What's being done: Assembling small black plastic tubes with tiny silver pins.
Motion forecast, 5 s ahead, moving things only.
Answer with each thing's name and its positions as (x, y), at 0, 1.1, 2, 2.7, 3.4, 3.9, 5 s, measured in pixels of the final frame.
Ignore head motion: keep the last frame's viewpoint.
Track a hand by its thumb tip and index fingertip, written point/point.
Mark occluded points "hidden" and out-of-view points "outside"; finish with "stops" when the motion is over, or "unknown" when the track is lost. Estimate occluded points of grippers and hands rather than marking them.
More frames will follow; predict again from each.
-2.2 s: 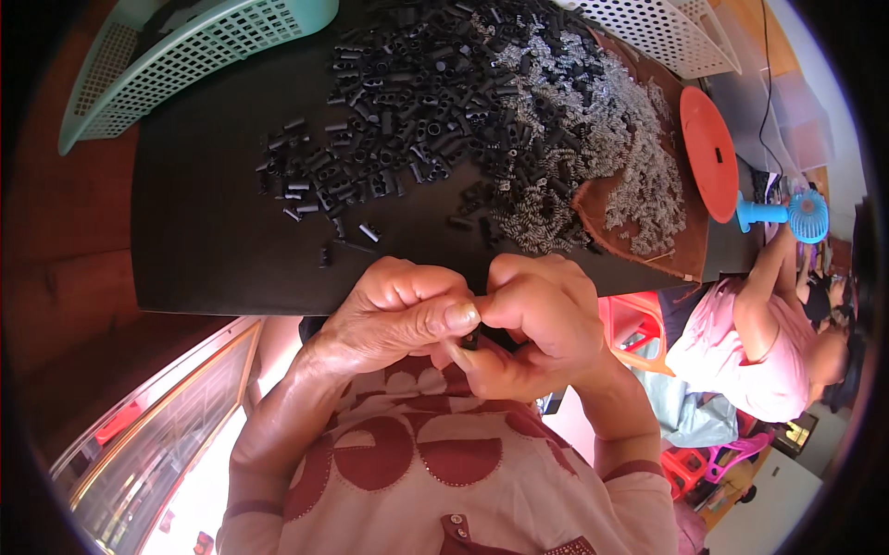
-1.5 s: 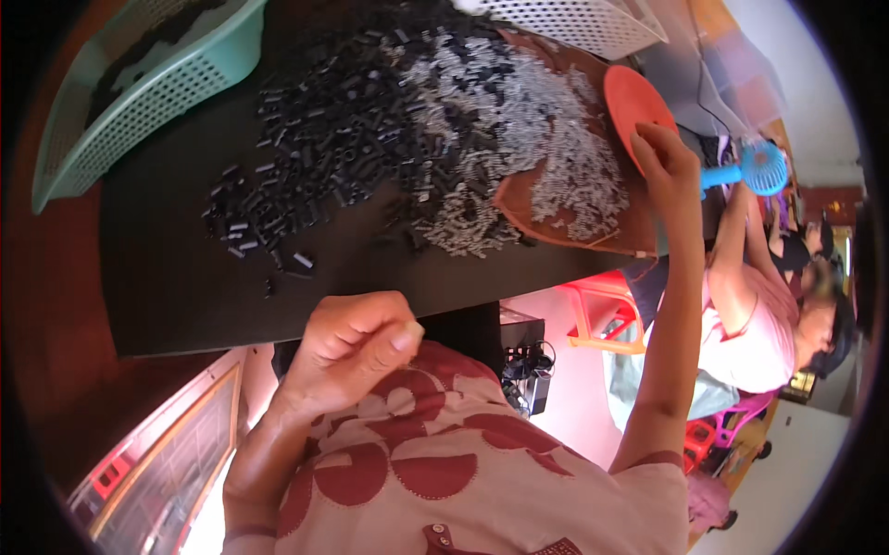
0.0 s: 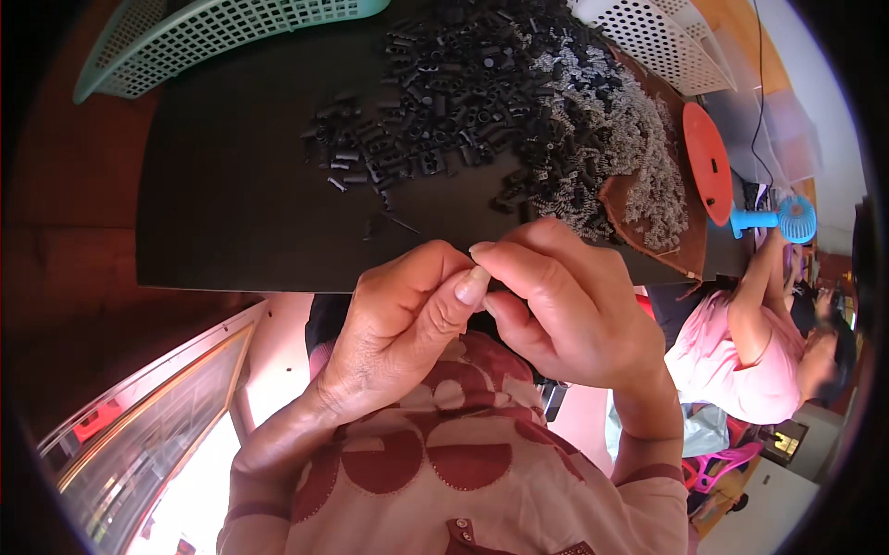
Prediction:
black plastic tube: hidden (513, 288) (518, 265) (514, 244) (517, 237) (508, 213) (475, 278)
tiny silver spring: hidden hidden hidden hidden hidden (532, 198) (478, 280)
left hand: (478, 274)/(477, 287) (502, 277)/(510, 289) (506, 249)/(524, 263) (495, 226)/(516, 240) (494, 216)/(514, 239) (477, 192)/(507, 213) (451, 260)/(475, 289)
right hand: (490, 288)/(480, 252) (535, 277)/(539, 257) (642, 134)/(646, 127) (611, 120)/(616, 113) (599, 99)/(606, 100) (549, 194)/(558, 188) (468, 178)/(474, 163)

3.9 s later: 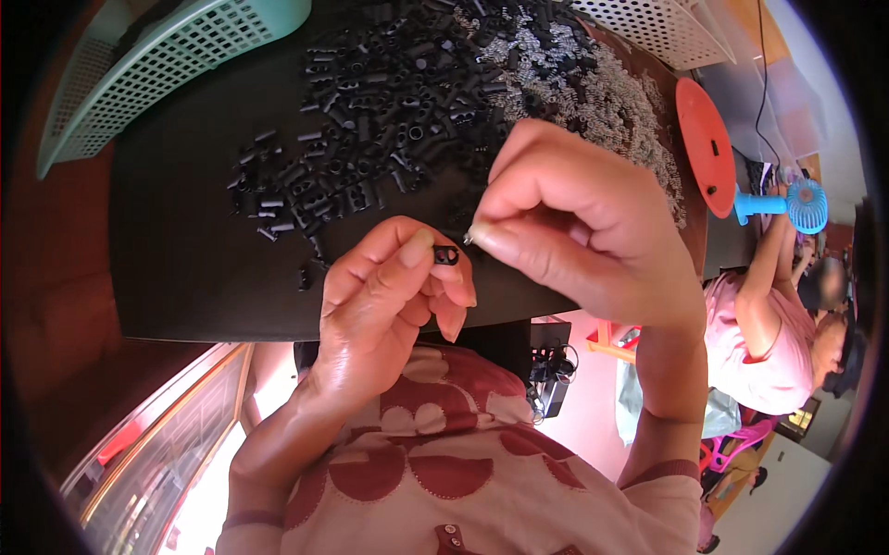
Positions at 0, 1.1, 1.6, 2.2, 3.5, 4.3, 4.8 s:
black plastic tube: (444, 255) (413, 330) (407, 319) (448, 296) (456, 309) (464, 318) (455, 319)
tiny silver spring: (468, 239) (417, 333) (411, 321) hidden hidden hidden hidden
small black plastic plunger: hidden hidden (439, 227) (472, 301) (471, 316) (475, 328) (485, 331)
left hand: (402, 236)/(446, 253) (382, 315)/(419, 337) (374, 298)/(416, 325) (408, 267)/(452, 290) (421, 283)/(467, 302) (438, 290)/(459, 319) (423, 286)/(467, 316)
right hand: (491, 230)/(502, 223) (409, 206)/(411, 191) (460, 238)/(444, 222) (515, 320)/(497, 306) (487, 325)/(485, 321) (484, 337)/(483, 335) (492, 337)/(500, 334)

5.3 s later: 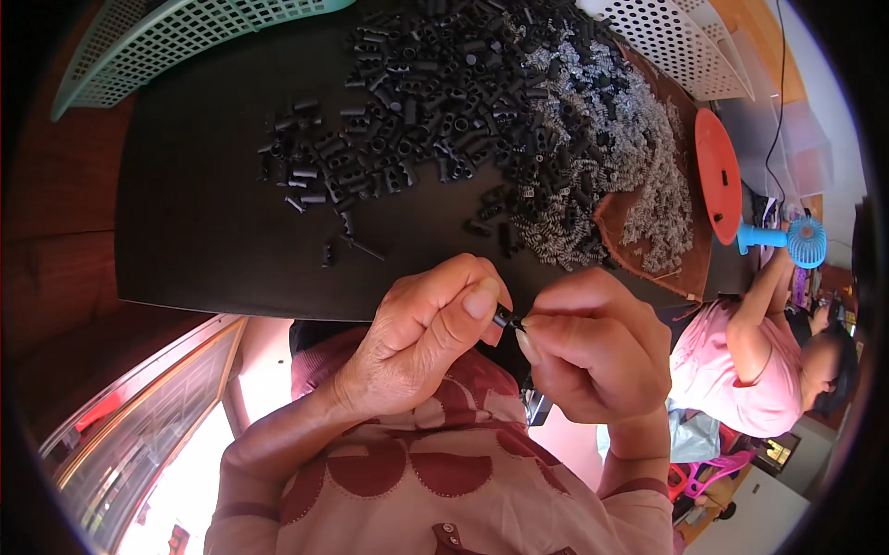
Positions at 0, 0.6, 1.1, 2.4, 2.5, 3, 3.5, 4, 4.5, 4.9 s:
black plastic tube: (500, 315) (500, 317) (495, 317) (496, 331) (499, 340) (530, 360) (529, 350) (554, 343) (574, 337) (696, 215)
small black plastic plunger: (515, 323) (512, 325) (507, 325) (500, 349) (494, 360) (523, 382) (518, 371) (543, 362) (565, 354) hidden
left hand: (490, 288)/(490, 317) (488, 288)/(497, 311) (486, 287)/(495, 312) (481, 299)/(488, 320) (482, 302)/(481, 328) (465, 273)/(475, 333) (459, 295)/(479, 319) (410, 228)/(451, 171) (396, 237)/(466, 192) (488, 331)/(516, 324)
right hand: (526, 327)/(537, 328) (520, 329)/(529, 328) (510, 331)/(523, 337) (484, 355)/(512, 299) (483, 356)/(497, 292) (493, 379)/(523, 334) (498, 361)/(538, 340) (557, 330)/(588, 307) (548, 337)/(583, 328) (682, 231)/(694, 231)

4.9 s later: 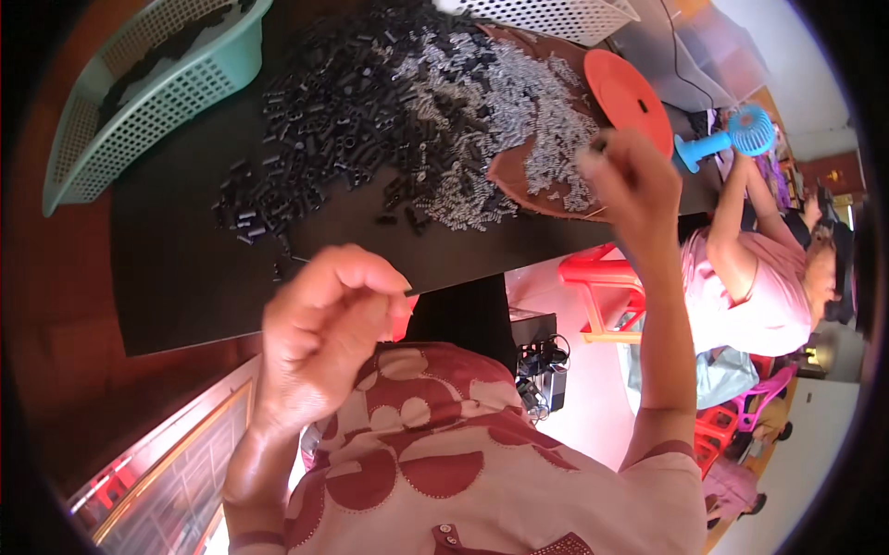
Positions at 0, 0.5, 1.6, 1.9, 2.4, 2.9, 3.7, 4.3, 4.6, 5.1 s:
black plastic tube: (599, 144) (605, 92) stops
black plastic tube: hidden hidden hidden hidden hidden hidden hidden (389, 192) (381, 219) (368, 274)
left hand: (380, 293)/(396, 279) (428, 302)/(436, 293) (431, 316)/(425, 310) (430, 316)/(425, 311) (429, 316)/(423, 311) (425, 316)/(419, 311) (399, 299)/(401, 298) (380, 285)/(388, 284) (355, 260)/(375, 268) (332, 265)/(380, 266)
right hand: (582, 162)/(602, 160) (593, 114)/(596, 113) (389, 160)/(380, 151) (396, 178)/(379, 164) (387, 174)/(373, 164) (380, 198)/(367, 186) (383, 191)/(376, 178) (404, 196)/(391, 183) (389, 266)/(377, 246) (378, 284)/(372, 269)

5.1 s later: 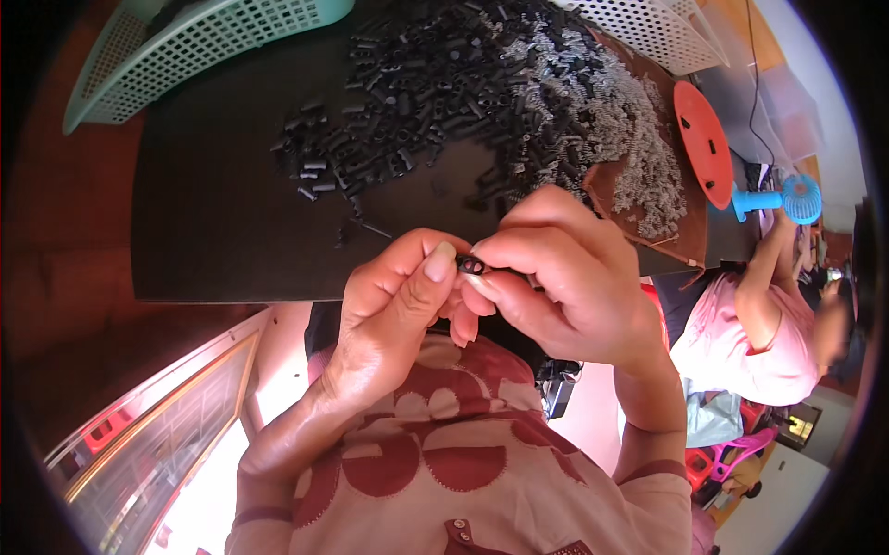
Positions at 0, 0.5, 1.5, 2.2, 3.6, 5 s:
black plastic tube: (469, 264) (467, 261) (448, 294) (459, 297) (458, 263) (448, 261)
tiny silver spring: hidden hidden hidden hidden (474, 265) (454, 265)
small black plastic plunger: hidden hidden hidden (521, 247) hidden (551, 273)
left hand: (430, 247)/(476, 257) (437, 242)/(465, 254) (427, 273)/(460, 291) (441, 274)/(465, 289) (425, 238)/(460, 254) (413, 231)/(454, 261)
right hand: (479, 277)/(484, 261) (563, 154)/(558, 140) (579, 164)/(573, 150) (531, 122)/(520, 106) (503, 263)/(510, 254) (534, 276)/(560, 271)

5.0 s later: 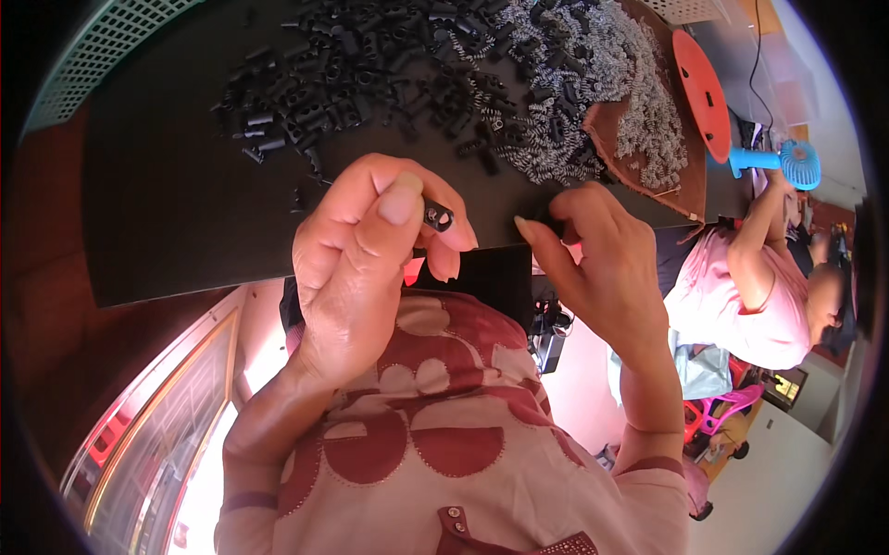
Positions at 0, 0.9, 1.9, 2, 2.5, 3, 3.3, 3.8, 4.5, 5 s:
black plastic tube: (436, 215) (457, 263) (489, 275) (490, 273) (504, 328) (515, 339) (601, 277) hidden hidden hidden
tiny silver spring: (443, 219) (464, 265) hidden hidden hidden hidden hidden hidden hidden hidden
small black plastic plunger: (550, 225) (503, 271) (503, 280) (503, 280) (507, 346) (512, 354) hidden hidden hidden hidden
black plastic tube with side holes: (426, 194) (426, 194) (426, 194) (426, 194) (426, 194) (426, 194) (426, 194) (426, 194) (426, 194) (457, 230)
left hand: (390, 179)/(442, 214) (415, 232)/(462, 257) (468, 255)/(492, 259) (465, 257)/(492, 264) (483, 286)/(497, 304) (508, 299)/(495, 328) (513, 300)/(501, 344) (487, 270)/(485, 319) (468, 280)/(470, 320) (421, 284)/(436, 305)
right hand: (531, 228)/(561, 223) (515, 278)/(522, 276) (509, 292)/(519, 295) (505, 295)/(521, 295) (489, 341)/(501, 280) (483, 342)/(518, 313) (596, 264)/(620, 252) (686, 110)/(690, 84) (456, 209)/(443, 176) (469, 233)/(466, 216)

